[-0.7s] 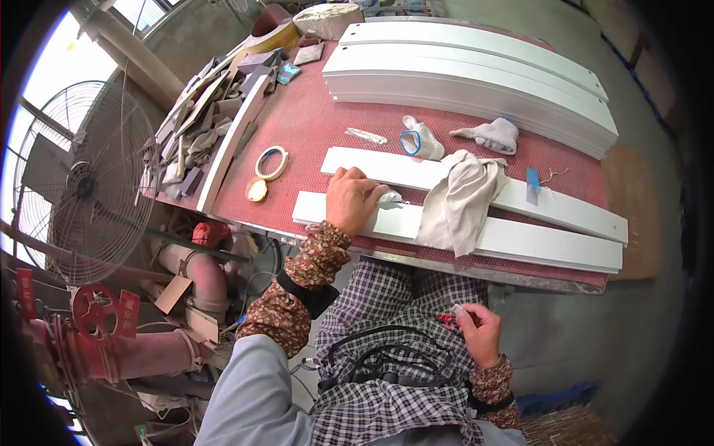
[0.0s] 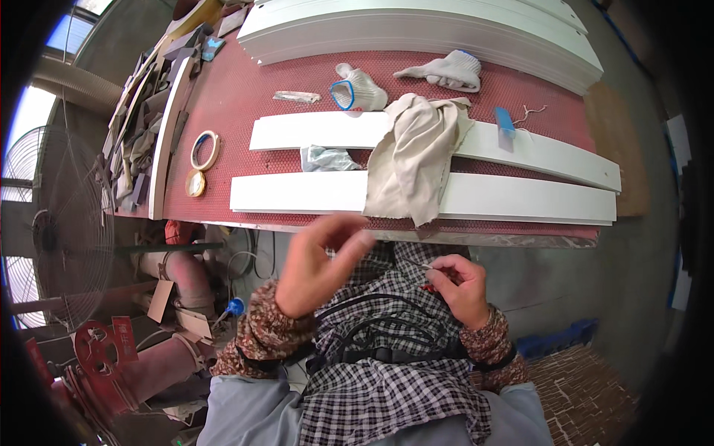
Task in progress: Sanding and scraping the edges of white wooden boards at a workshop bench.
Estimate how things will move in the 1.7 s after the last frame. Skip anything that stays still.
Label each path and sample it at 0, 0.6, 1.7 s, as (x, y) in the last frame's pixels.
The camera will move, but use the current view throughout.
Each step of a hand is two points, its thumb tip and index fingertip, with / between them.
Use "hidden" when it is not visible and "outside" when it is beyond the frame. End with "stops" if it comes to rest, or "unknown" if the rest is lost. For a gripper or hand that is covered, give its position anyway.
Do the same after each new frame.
small red and white tube: (433, 281) (400, 289) (398, 294)
left hand: (366, 240)/(365, 227) (388, 296)/(401, 286) (389, 297)/(396, 291)
right hand: (428, 273)/(428, 267) (411, 291)/(409, 282) (405, 297)/(404, 289)

